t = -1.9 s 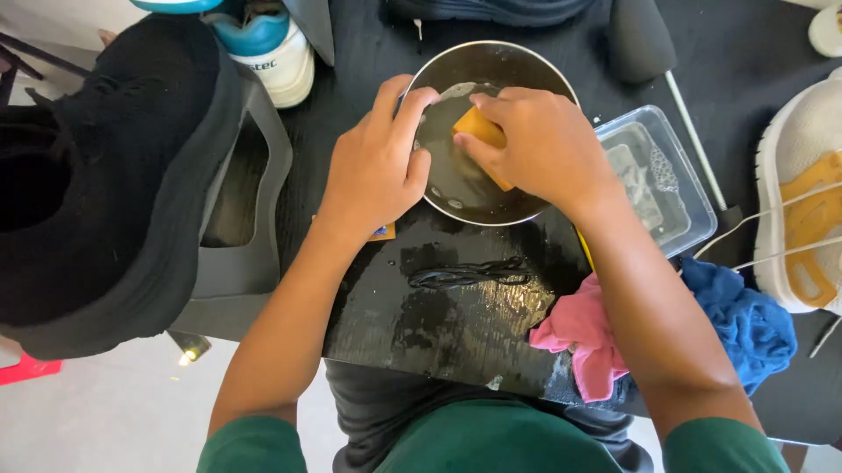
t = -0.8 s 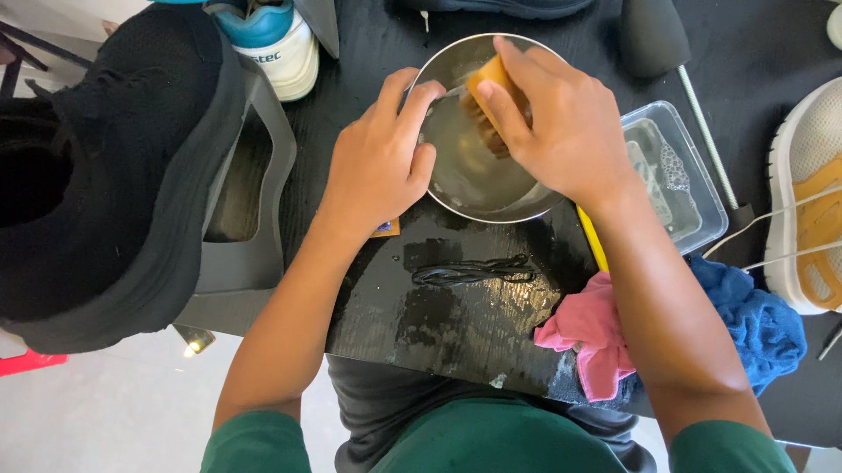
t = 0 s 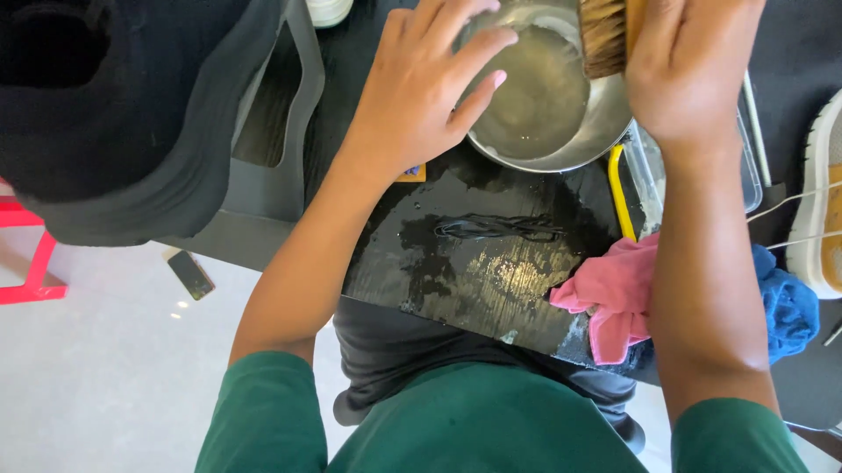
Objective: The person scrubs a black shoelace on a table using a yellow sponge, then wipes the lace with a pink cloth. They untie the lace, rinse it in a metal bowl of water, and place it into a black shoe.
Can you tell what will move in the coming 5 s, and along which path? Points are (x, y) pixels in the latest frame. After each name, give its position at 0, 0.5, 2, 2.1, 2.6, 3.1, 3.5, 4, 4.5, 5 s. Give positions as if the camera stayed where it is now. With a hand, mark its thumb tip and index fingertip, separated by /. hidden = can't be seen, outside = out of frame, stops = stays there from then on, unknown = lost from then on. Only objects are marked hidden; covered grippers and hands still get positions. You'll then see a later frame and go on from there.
wooden brush with tan bristles: (610, 29) (682, 24) (777, 122) (768, 124) (759, 133) (749, 135) (569, 235) (538, 215) (498, 230) (471, 239)
black shoelace: (497, 227) (497, 227) (497, 227) (497, 227) (497, 227) (488, 224) (470, 237) (463, 238) (452, 247) (493, 219)
left hand: (494, 65)/(503, 41) (506, 85)/(515, 83) (563, 158)/(573, 163) (570, 158)/(577, 161) (576, 143)/(585, 142) (443, 235)/(446, 224) (438, 258)/(439, 247) (436, 252)/(430, 265) stops
right hand: outside/(675, 7) outside (756, 127)/(795, 100) (754, 126)/(786, 102) (744, 145)/(784, 106) (796, 133)/(806, 92) (571, 252)/(599, 200) (525, 229)/(532, 202) (490, 247)/(496, 225) (466, 260)/(471, 240)

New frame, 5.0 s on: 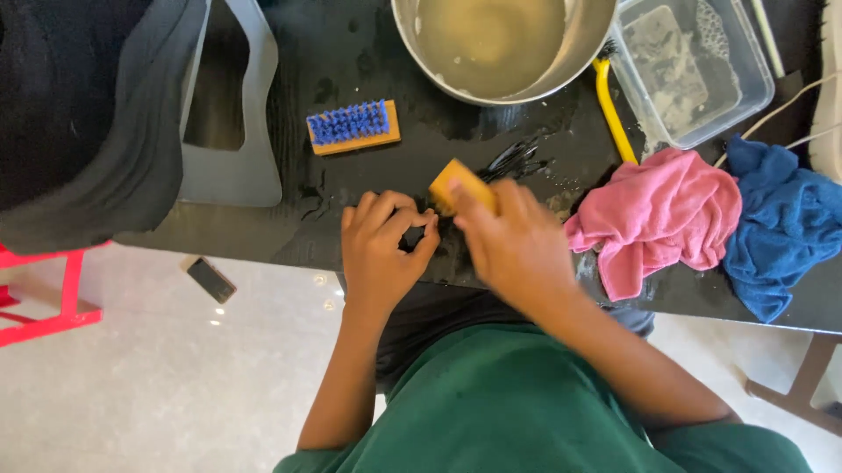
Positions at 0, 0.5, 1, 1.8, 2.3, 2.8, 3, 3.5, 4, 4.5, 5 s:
wooden brush with tan bristles: (466, 194) (476, 203) (549, 147) (453, 205) (503, 172) (541, 143) (457, 197) (461, 202) (524, 153) (548, 140) (561, 132)
black shoelace: (489, 171) (495, 168) (469, 187) (484, 174) (451, 194) (464, 188) (488, 167) (486, 171) (463, 194) (471, 183) (470, 181)
right hand: (464, 217)/(466, 196) (473, 227)/(475, 202) (532, 166)/(539, 135) (454, 221)/(454, 203) (497, 201)/(493, 171) (525, 177)/(520, 143) (460, 218)/(452, 192) (469, 218)/(464, 198) (510, 183)/(509, 158) (534, 162)/(536, 132) (548, 150)/(551, 121)

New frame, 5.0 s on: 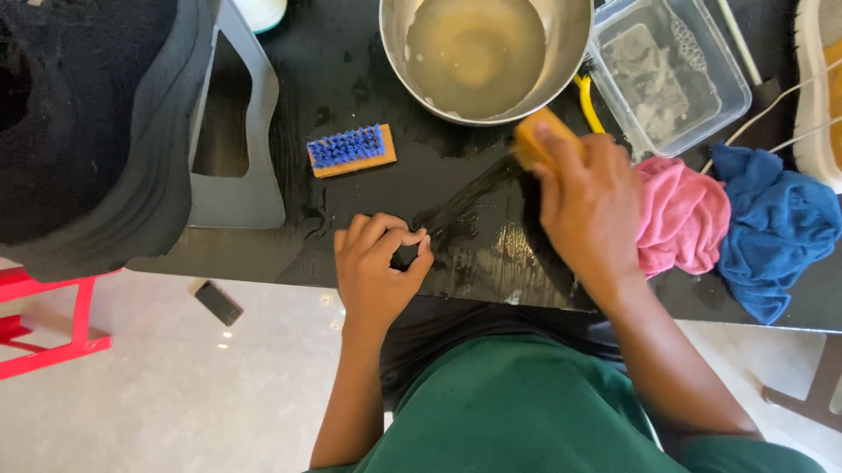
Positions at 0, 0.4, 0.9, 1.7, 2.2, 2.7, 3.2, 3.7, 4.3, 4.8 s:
wooden brush with tan bristles: (550, 147) (467, 199) (493, 187) (461, 206) (460, 218) (486, 201) (520, 174) (537, 163) (544, 150) (582, 180)
black shoelace: (467, 197) (492, 173) (445, 220) (489, 177) (498, 186) (446, 231) (463, 206) (470, 205) (469, 201) (479, 192)
left hand: (423, 233)/(422, 243) (424, 234)/(421, 243) (423, 234)/(421, 242) (422, 238)/(423, 246) (423, 238)/(423, 247) (425, 239)/(423, 247) (427, 241)/(424, 249) (424, 242)/(421, 250) (423, 241)/(420, 247) (434, 234)/(427, 225)
right hand: (538, 165)/(540, 138) (462, 219)/(466, 201) (482, 217)/(493, 205) (457, 227)/(460, 206) (458, 236)/(456, 214) (480, 223)/(475, 190) (502, 195)/(505, 149) (526, 179)/(534, 150) (530, 167)/(542, 127) (555, 197)/(574, 165)

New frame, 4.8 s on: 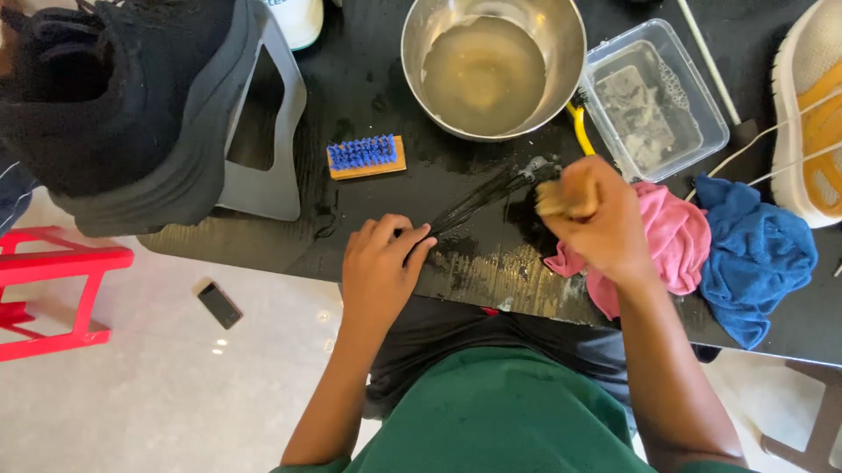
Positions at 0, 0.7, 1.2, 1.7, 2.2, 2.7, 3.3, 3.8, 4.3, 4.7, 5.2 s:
wooden brush with tan bristles: (568, 197) (530, 212) (547, 190) (525, 227) (470, 248) (520, 174) (469, 215) (462, 219) (485, 201) (545, 170) (533, 172)
black shoelace: (474, 202) (464, 215) (466, 221) (459, 222) (453, 216) (456, 215) (483, 191) (487, 193) (448, 228) (471, 211) (470, 208)
left hand: (430, 238)/(424, 230) (422, 237)/(420, 239) (409, 225)/(402, 230) (417, 236)/(417, 226) (418, 241)/(415, 234) (417, 238)/(416, 245) (447, 227)/(444, 233) (439, 230)/(437, 241) stops
right hand: (543, 212)/(561, 184) (520, 220)/(523, 197) (517, 192)/(528, 178) (526, 228)/(507, 210) (480, 269)/(496, 218) (508, 194)/(517, 179) (466, 235)/(469, 216) (466, 233)/(471, 222) (480, 221)/(487, 207) (534, 189)/(542, 169) (522, 192)/(529, 170)

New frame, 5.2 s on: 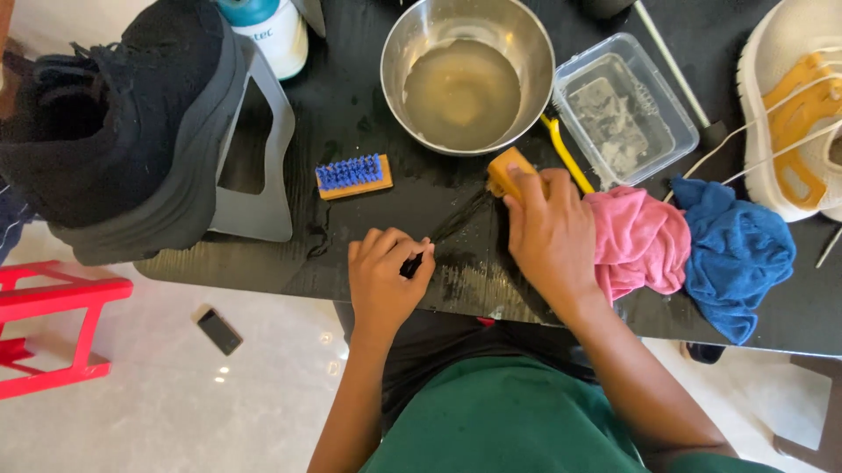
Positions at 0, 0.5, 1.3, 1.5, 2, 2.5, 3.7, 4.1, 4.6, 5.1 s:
wooden brush with tan bristles: (516, 180) (522, 178) (442, 234) (495, 187) (649, 194) (651, 208) (358, 139) (363, 128) (345, 111) (345, 111)
black shoelace: (458, 218) (457, 220) (469, 207) (450, 223) (461, 221) (472, 220) (473, 215) (473, 215) (482, 204) (481, 210)
pink cloth: (631, 242) (631, 242) (631, 242) (631, 242) (631, 242) (631, 242) (631, 242) (631, 242) (616, 236) (656, 251)
left hand: (427, 244)/(425, 253) (425, 245)/(423, 252) (423, 248)/(422, 257) (422, 246)/(422, 253) (423, 244)/(423, 244) (447, 240)/(445, 229) (361, 148)/(354, 132) (363, 131)/(356, 115) (473, 234)/(466, 212) (473, 234)/(464, 215)
right hand: (506, 200)/(512, 179) (514, 197)/(518, 176) (441, 247)/(445, 232) (489, 205)/(494, 187) (667, 204)/(679, 183) (640, 227)/(690, 198) (583, 229)/(583, 211) (594, 224)/(589, 229) (585, 231)/(624, 214) (723, 243)/(708, 228)

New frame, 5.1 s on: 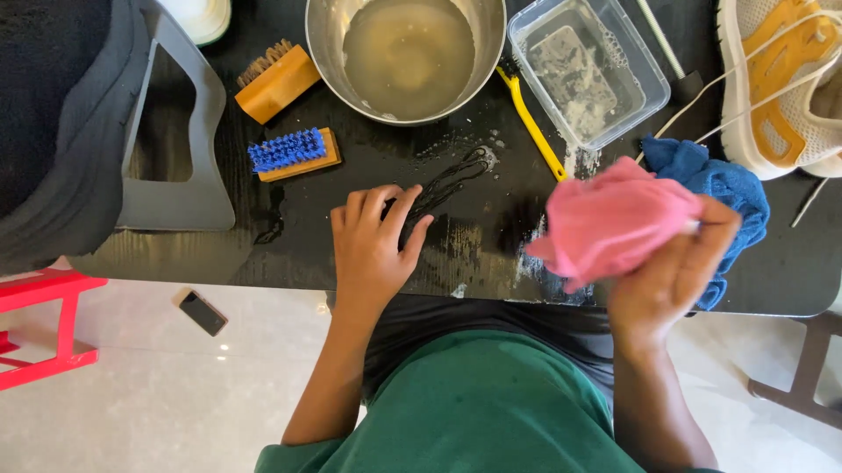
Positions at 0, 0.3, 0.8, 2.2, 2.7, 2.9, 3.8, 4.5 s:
pink cloth: (616, 226) (617, 258) (487, 235) (477, 240) (451, 207) (494, 173) (403, 248) (495, 233)
left hand: (429, 214)/(418, 193) (425, 209)/(422, 208) (475, 254)/(483, 238) (472, 257)/(470, 230) (439, 249)/(432, 205) (470, 215)/(468, 168) (413, 267)/(393, 254) (468, 229)/(471, 200)
right hand: (683, 217)/(670, 200) (636, 227)/(618, 214) (475, 285)/(486, 202) (547, 273)/(524, 260) (426, 248)/(450, 208) (472, 201)/(502, 161) (411, 269)/(381, 225) (511, 241)/(543, 193)

